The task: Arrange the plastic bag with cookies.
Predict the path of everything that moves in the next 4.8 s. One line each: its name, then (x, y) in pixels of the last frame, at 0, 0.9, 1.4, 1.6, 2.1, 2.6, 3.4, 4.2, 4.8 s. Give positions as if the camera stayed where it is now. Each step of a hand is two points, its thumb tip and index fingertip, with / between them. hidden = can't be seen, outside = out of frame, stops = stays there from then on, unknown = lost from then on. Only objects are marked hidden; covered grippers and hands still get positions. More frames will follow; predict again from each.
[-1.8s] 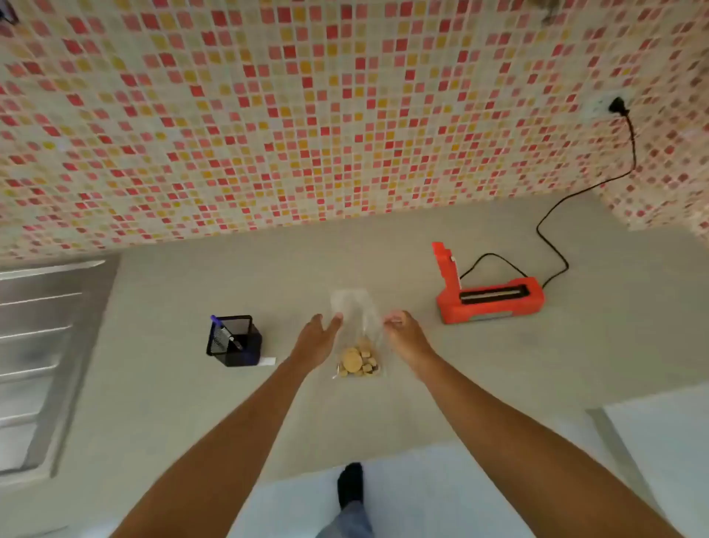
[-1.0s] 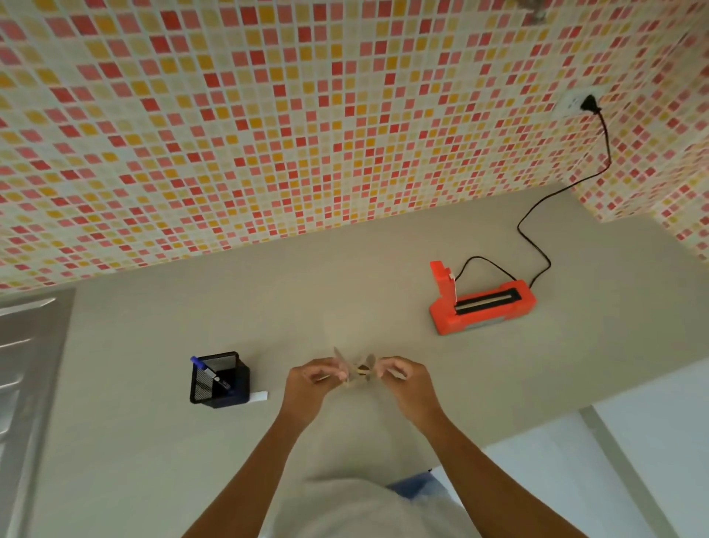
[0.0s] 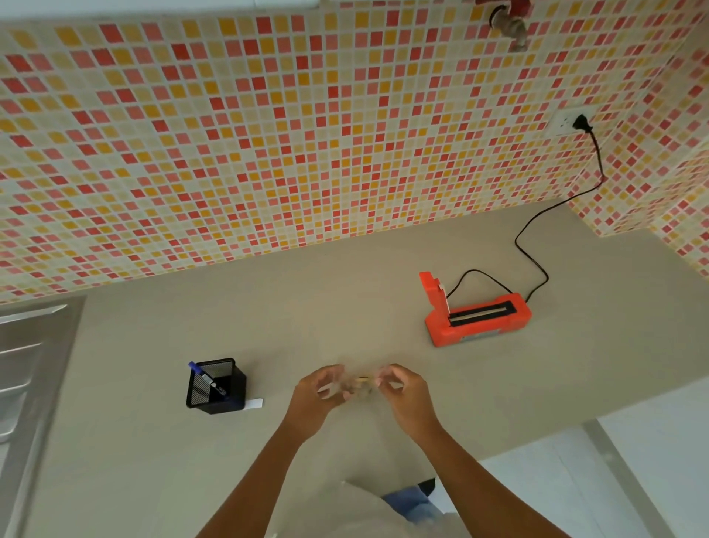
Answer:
clear plastic bag of cookies: (360, 384) (360, 390) (355, 391) (353, 389) (348, 390) (347, 391) (346, 388) (345, 392) (353, 383)
left hand: (350, 399)/(345, 377) (355, 407)/(350, 393) (349, 400)/(335, 397) (348, 396)/(335, 395) (347, 389)/(329, 393) (342, 386)/(326, 390) (332, 386)/(318, 387) (332, 385)/(312, 380) (350, 396)/(345, 391)
right hand: (378, 381)/(375, 378) (360, 411)/(367, 380) (356, 401)/(366, 394) (359, 395)/(369, 393) (350, 392)/(370, 392) (355, 387)/(377, 390) (357, 385)/(376, 389) (356, 380)/(342, 379) (366, 372)/(348, 369)

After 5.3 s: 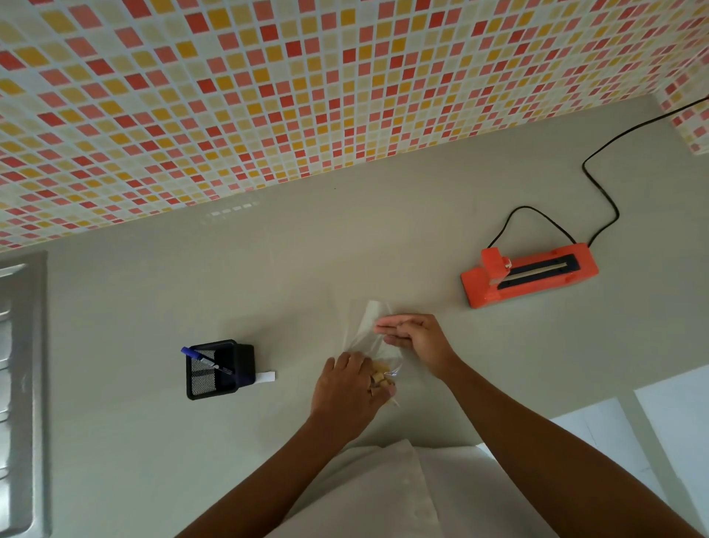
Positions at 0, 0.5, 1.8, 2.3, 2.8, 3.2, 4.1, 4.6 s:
clear plastic bag of cookies: (374, 353) (378, 357) (379, 351) (380, 351) (379, 354) (375, 358) (379, 368) (407, 353)
left hand: (393, 384)/(368, 367) (394, 385)/(372, 365) (399, 384)/(371, 359) (399, 385)/(371, 363) (369, 339)/(366, 324) (372, 344)/(361, 318) (379, 344)/(365, 333) (410, 349)/(408, 343)
right hand: (401, 326)/(381, 323) (373, 330)/(350, 329) (393, 343)/(371, 340) (418, 301)/(400, 298) (422, 314)/(419, 306) (392, 329)/(408, 311) (390, 346)/(397, 346) (432, 340)/(423, 342)

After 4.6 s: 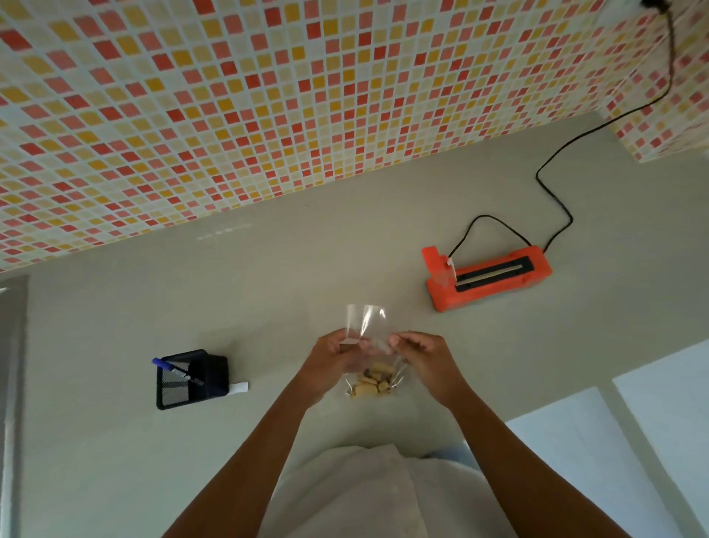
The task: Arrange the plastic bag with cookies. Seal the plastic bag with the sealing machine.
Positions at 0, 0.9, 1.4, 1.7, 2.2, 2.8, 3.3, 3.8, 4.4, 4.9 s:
clear plastic bag of cookies: (370, 355) (523, 348) (516, 317) (511, 317) stops
left hand: (372, 350)/(371, 345) (508, 324)/(513, 326) (497, 301)/(506, 308) (486, 298)/(499, 305) (485, 296)/(490, 303) (487, 291)/(489, 298) (482, 297)/(487, 303) stops
right hand: (393, 341)/(386, 343) (540, 315)/(532, 327) (527, 293)/(522, 302) (523, 290)/(516, 301) (535, 233)/(544, 251) (507, 220)/(504, 227) (523, 290)/(525, 299) (526, 292)/(528, 302) (527, 293)/(530, 306) (535, 246)/(531, 253)

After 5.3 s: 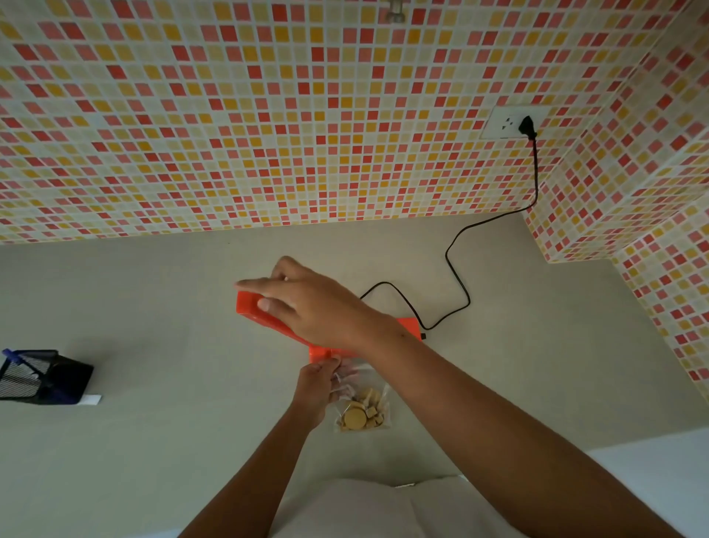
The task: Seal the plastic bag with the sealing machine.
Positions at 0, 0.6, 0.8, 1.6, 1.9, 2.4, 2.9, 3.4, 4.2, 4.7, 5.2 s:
right hand: (264, 298)/(241, 276) (323, 290)/(318, 282) (355, 286)/(349, 269) (393, 295)/(386, 294) (393, 294)/(387, 294) (400, 296)/(394, 297) (405, 299)/(399, 299) (413, 315)/(410, 313) (412, 322)/(420, 341) (412, 321)/(423, 344) (414, 321)/(429, 342)

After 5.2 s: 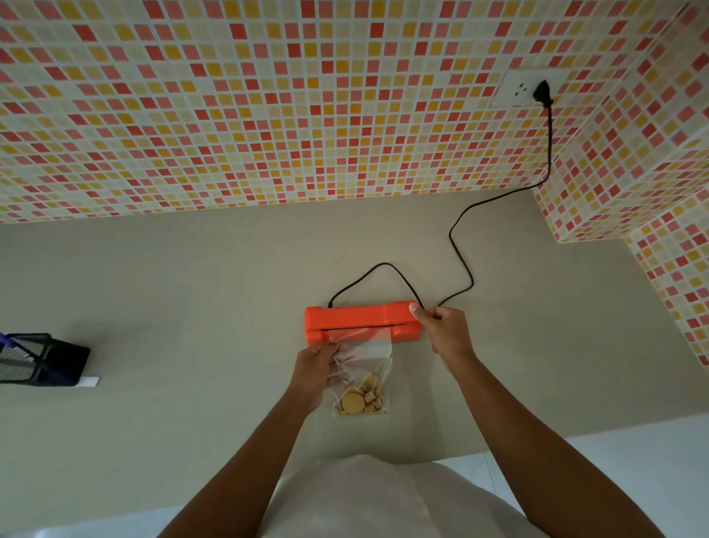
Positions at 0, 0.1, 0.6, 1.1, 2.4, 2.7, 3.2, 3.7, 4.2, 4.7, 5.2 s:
clear plastic bag of cookies: (360, 372) (360, 372) (358, 372) (358, 371) (356, 371) (356, 370) (357, 369) (357, 363) (357, 358) (356, 352) (351, 352)
right hand: (410, 305)/(425, 327) (411, 305)/(425, 328) (407, 306)/(424, 328) (406, 291)/(418, 310) (376, 291)/(373, 299) (399, 349)/(402, 367) (380, 350)/(379, 350) (379, 340)/(376, 338) (375, 336)/(372, 330) (369, 340)/(364, 332) (370, 347)/(366, 340)

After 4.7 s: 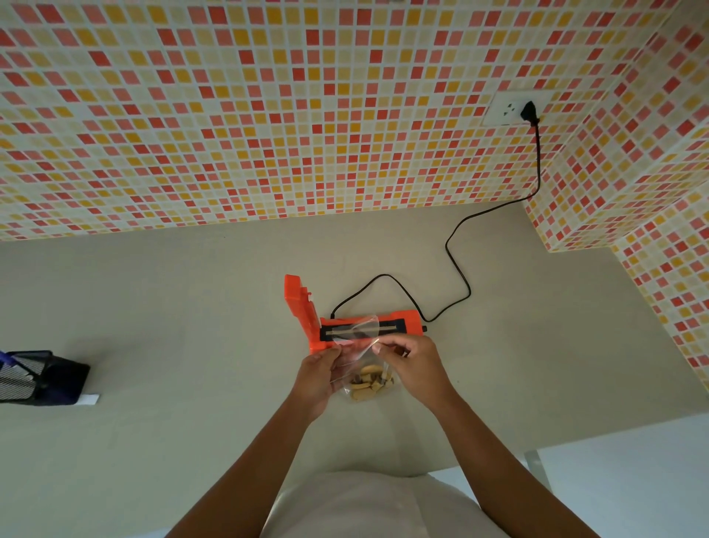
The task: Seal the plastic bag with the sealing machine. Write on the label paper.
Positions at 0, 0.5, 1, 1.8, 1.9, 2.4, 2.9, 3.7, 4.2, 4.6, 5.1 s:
clear plastic bag of cookies: (363, 361) (359, 361) (355, 373) (221, 413) (198, 411) (146, 402) (175, 393) (174, 393) (156, 400) stops
left hand: (338, 352)/(352, 347) (336, 348)/(350, 349) (333, 360)/(346, 365) (191, 399)/(211, 401) (167, 398)/(189, 401) (120, 380)/(138, 383) (146, 369)/(146, 378) (151, 359)/(139, 358) (139, 372)/(128, 367) (74, 402)/(72, 405) outside
right hand: (377, 348)/(372, 341) (379, 355)/(374, 348) (388, 369)/(386, 369) (257, 384)/(256, 398) (232, 383)/(230, 396) (181, 372)/(180, 381) (200, 358)/(199, 363) (199, 355)/(209, 356) (179, 357)/(189, 357) (115, 376)/(115, 378) (7, 368)/(11, 373)

